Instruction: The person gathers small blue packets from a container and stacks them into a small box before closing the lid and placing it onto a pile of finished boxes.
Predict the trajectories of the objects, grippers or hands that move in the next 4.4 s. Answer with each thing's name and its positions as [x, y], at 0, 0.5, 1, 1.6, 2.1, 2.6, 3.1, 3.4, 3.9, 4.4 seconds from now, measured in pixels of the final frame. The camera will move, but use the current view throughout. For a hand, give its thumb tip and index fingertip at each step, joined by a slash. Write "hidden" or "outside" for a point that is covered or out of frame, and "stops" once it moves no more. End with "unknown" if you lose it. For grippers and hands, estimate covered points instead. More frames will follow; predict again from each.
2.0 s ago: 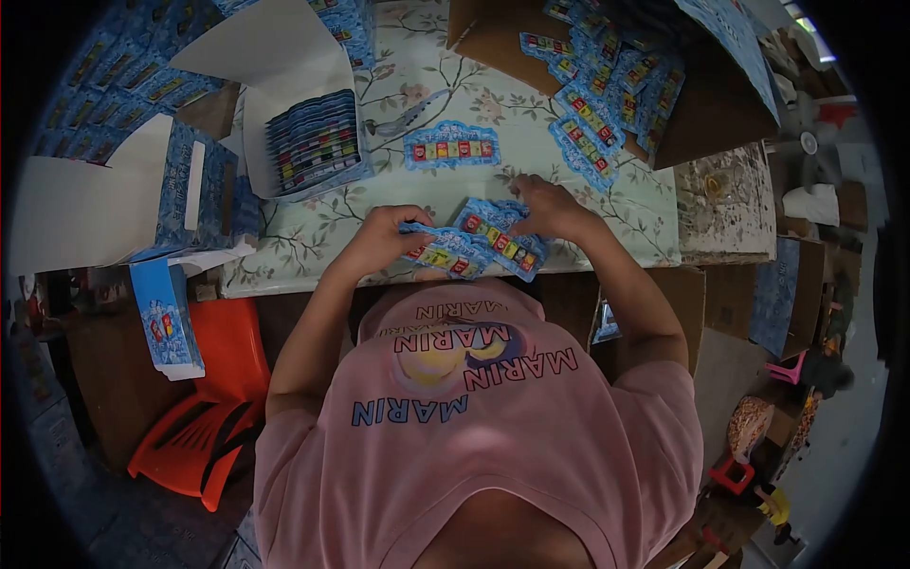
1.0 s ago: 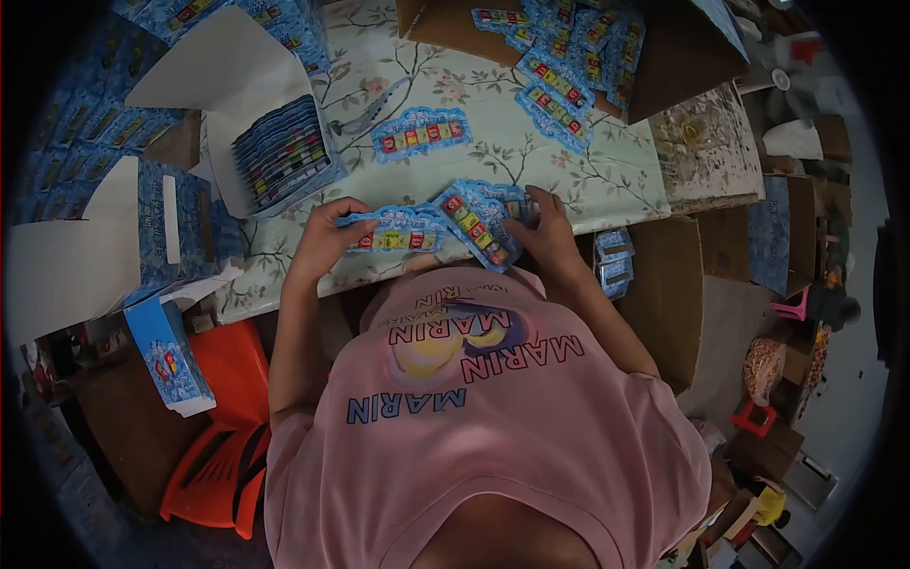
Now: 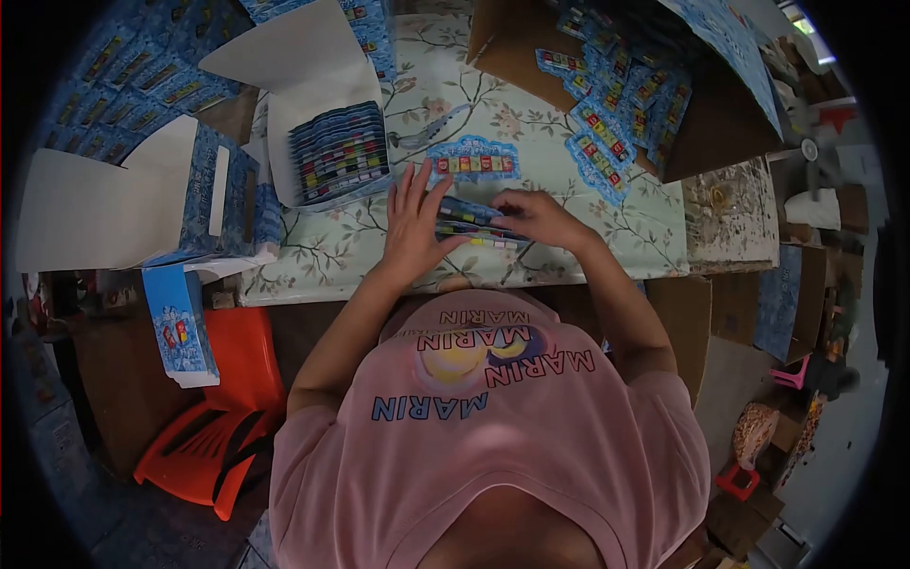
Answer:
blue display box with white-lined lid: [327, 142] [327, 142] [327, 142] [327, 142] [327, 142] [327, 142] [334, 142] [332, 125] [378, 148] [450, 159]
bunch of blue packets: [473, 222] [483, 211] [496, 232] [473, 215] [549, 186] [534, 206] [355, 84] [316, 104] hidden hidden
small blue packet: [473, 161] [484, 180] hidden hidden hidden hidden hidden hidden hidden hidden
left hand: [459, 220]/[451, 180] [461, 210]/[448, 163] [475, 252]/[479, 188] [460, 244]/[421, 184] [538, 222]/[514, 146] [522, 226]/[502, 153] [290, 167]/[282, 153] [281, 168]/[279, 151] [312, 181]/[310, 196] [391, 173]/[379, 187]
right hand: [500, 218]/[492, 201] [490, 174]/[492, 160] [603, 141]/[619, 135] [502, 238]/[502, 187] [557, 213]/[581, 160] [548, 235]/[560, 188] [380, 117]/[375, 64] [335, 104]/[321, 74] [439, 130]/[455, 144] [515, 147]/[527, 164]

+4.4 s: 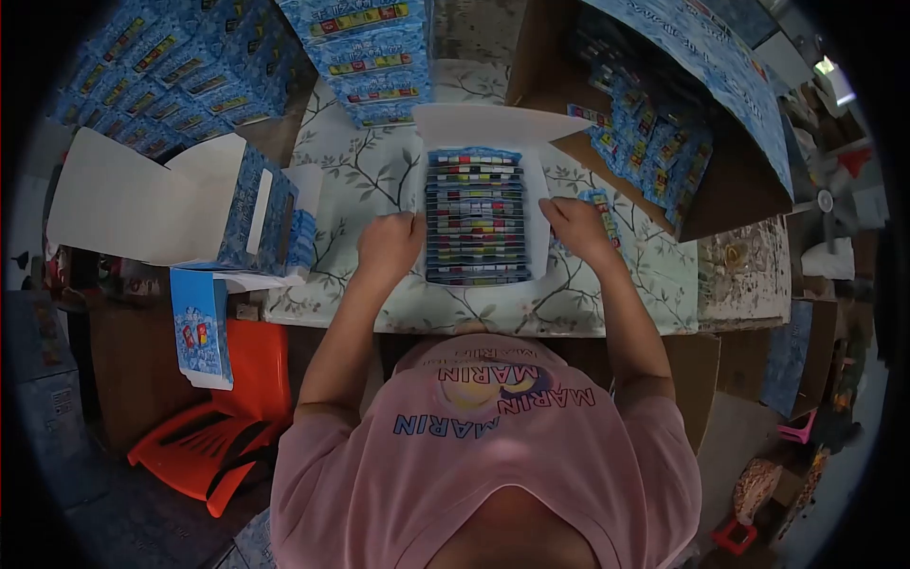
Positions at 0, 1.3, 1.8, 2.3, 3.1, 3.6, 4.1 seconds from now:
left hand: [423, 219]/[410, 230] [503, 193]/[482, 170] [486, 198]/[469, 167] [481, 215]/[469, 177] [418, 176]/[405, 160] [432, 138]/[432, 144] [443, 173]/[426, 164]
right hand: [540, 204]/[550, 221] [517, 136]/[519, 130] [518, 145]/[520, 139] [499, 138]/[497, 131] [535, 162]/[540, 158] [515, 159]/[520, 154] [518, 174]/[528, 164]

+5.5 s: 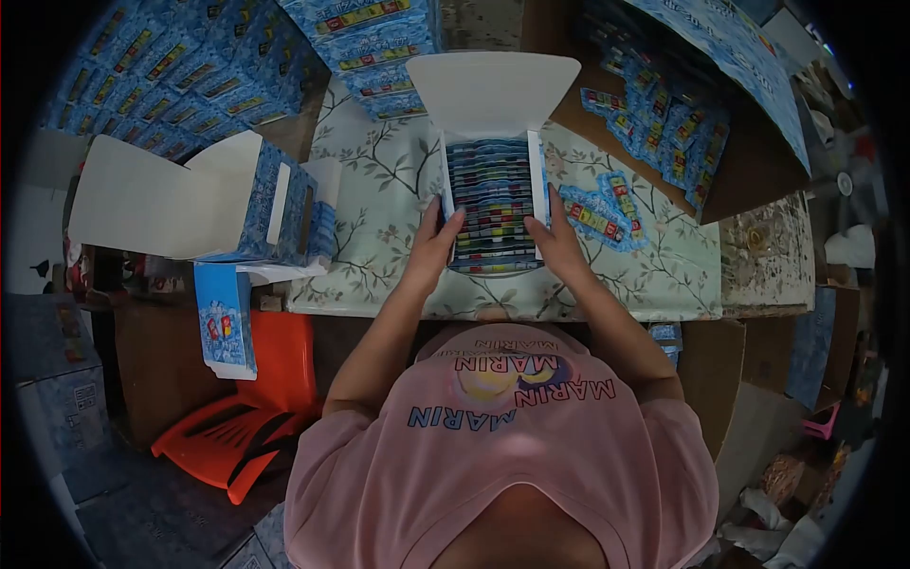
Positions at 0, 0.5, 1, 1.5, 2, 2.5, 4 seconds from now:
blue display box with white-lined lid: [492, 195] [492, 192] [495, 195] [496, 190] [495, 205] [492, 207] [488, 103]
left hand: [459, 210]/[447, 194] [451, 226]/[448, 206] [470, 246]/[445, 207] [456, 158]/[448, 143] [429, 166]/[447, 150] [478, 282]/[482, 227] [466, 245]/[380, 142]
right hand: [527, 218]/[546, 184] [435, 199]/[448, 210] [440, 177]/[446, 179] [550, 146]/[559, 128] [543, 164]/[528, 151] [522, 277]/[515, 222] [578, 202]/[589, 125]

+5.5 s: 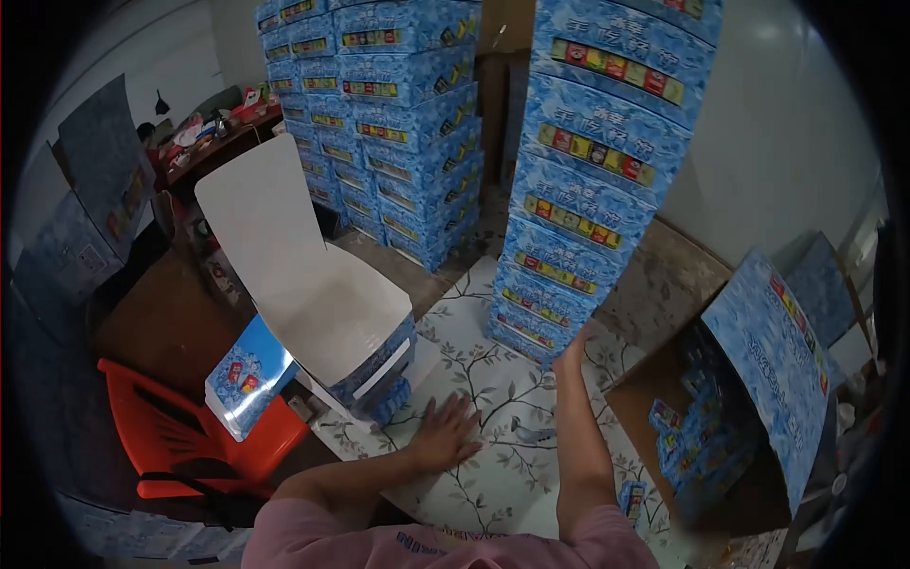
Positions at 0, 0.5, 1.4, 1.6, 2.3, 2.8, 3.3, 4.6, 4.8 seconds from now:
blue display box with white-lined lid: [341, 324] [341, 324] [362, 321] [346, 279] [511, 414] [504, 395] stops
tall stack of closed blue boxes: [590, 171] [487, 149] [583, 210] [583, 210] [583, 210] [583, 210] [583, 210] hidden hidden
small blue packet: hidden hidden [601, 511] [602, 507] [581, 517] stops
left hand: [476, 446]/[475, 413] [471, 448]/[472, 415] [409, 375]/[409, 343] [383, 322]/[373, 304] [495, 477]/[497, 473] [536, 520]/[557, 498] [537, 516]/[555, 493] [558, 491]/[562, 480] [547, 487]/[550, 474]
right hand: [583, 307]/[575, 309] [524, 246]/[520, 249] [602, 499]/[607, 485] [612, 518]/[637, 503] [676, 453]/[705, 438] [697, 340]/[703, 324] [678, 344]/[686, 328] [584, 501]/[608, 483] [584, 488]/[604, 467]

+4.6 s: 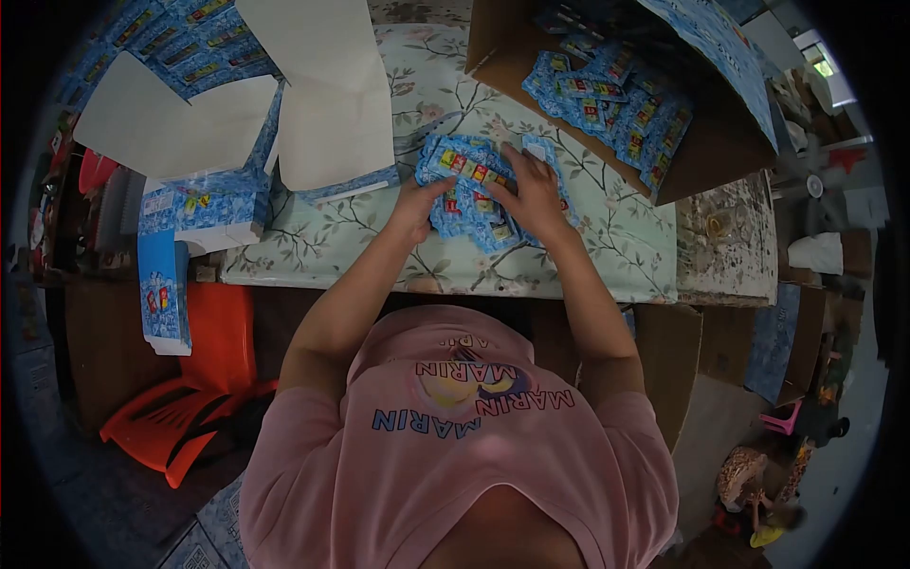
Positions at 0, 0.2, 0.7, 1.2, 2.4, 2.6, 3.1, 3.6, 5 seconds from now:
bunch of blue packets: [469, 192] [459, 186] [434, 184] [429, 189] [431, 175] [451, 193] [439, 189] [431, 231] [471, 253]
small blue packet: [545, 181] [545, 181] [545, 181] [545, 181] [545, 181] [545, 181] [545, 181] [545, 181] [477, 177]
small blue packet: [511, 206] [511, 206] [511, 206] [511, 206] [511, 206] [508, 204] [508, 223] [501, 226] hidden
left hand: [456, 179]/[458, 170] [438, 179]/[438, 168] [429, 181]/[438, 149] [427, 218]/[412, 169] [439, 204]/[407, 148] [447, 227]/[440, 163] [422, 224]/[418, 174] [399, 252]/[429, 207] [430, 272]/[454, 215]
right hand: [497, 181]/[510, 149] [488, 167]/[498, 138] [472, 220]/[465, 212] [459, 187]/[455, 143] [455, 197]/[458, 170] [502, 190]/[511, 172] [507, 219]/[527, 194] [500, 235]/[521, 205] [515, 189]/[516, 170]

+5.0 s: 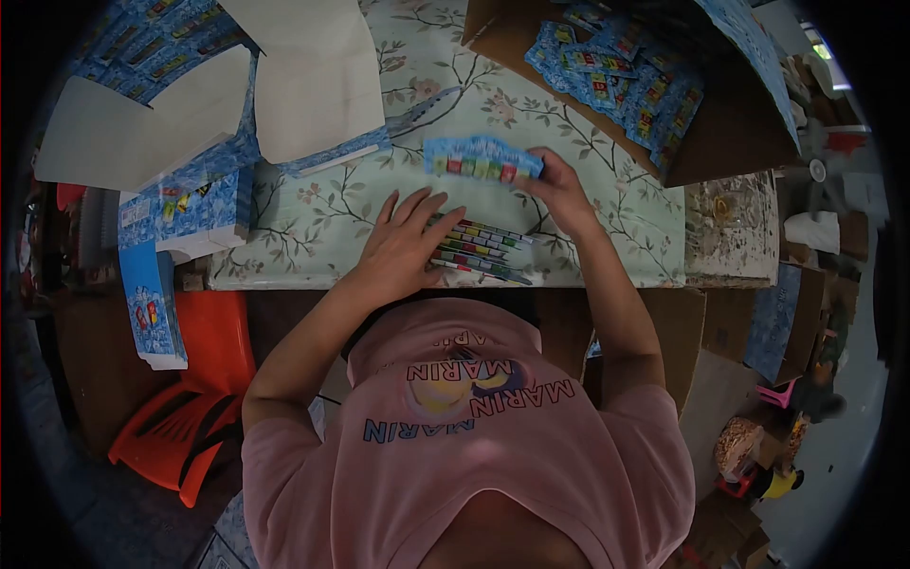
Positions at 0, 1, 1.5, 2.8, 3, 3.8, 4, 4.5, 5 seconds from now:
bunch of blue packets: [481, 249] [494, 214] [395, 61] [337, 142] stops
heap of loose blue packets: hidden hidden hidden [619, 65] [602, 56] [587, 57] [594, 53] [579, 117] [547, 122]
left hand: [436, 268]/[460, 207] [482, 243]/[469, 158] [291, 144]/[288, 130] [273, 165]/[277, 153] [391, 210]/[390, 176] [448, 201]/[453, 162] [450, 197]/[452, 161] [537, 154]/[541, 159] [488, 158]/[493, 150]
right hand: [524, 175]/[525, 152] [514, 248]/[521, 182] [400, 108]/[447, 32] [504, 61]/[520, 37] [574, 51]/[598, 24] [590, 20]/[589, 6] [600, 48]/[594, 28] [569, 191]/[554, 148] [568, 130]/[583, 102]

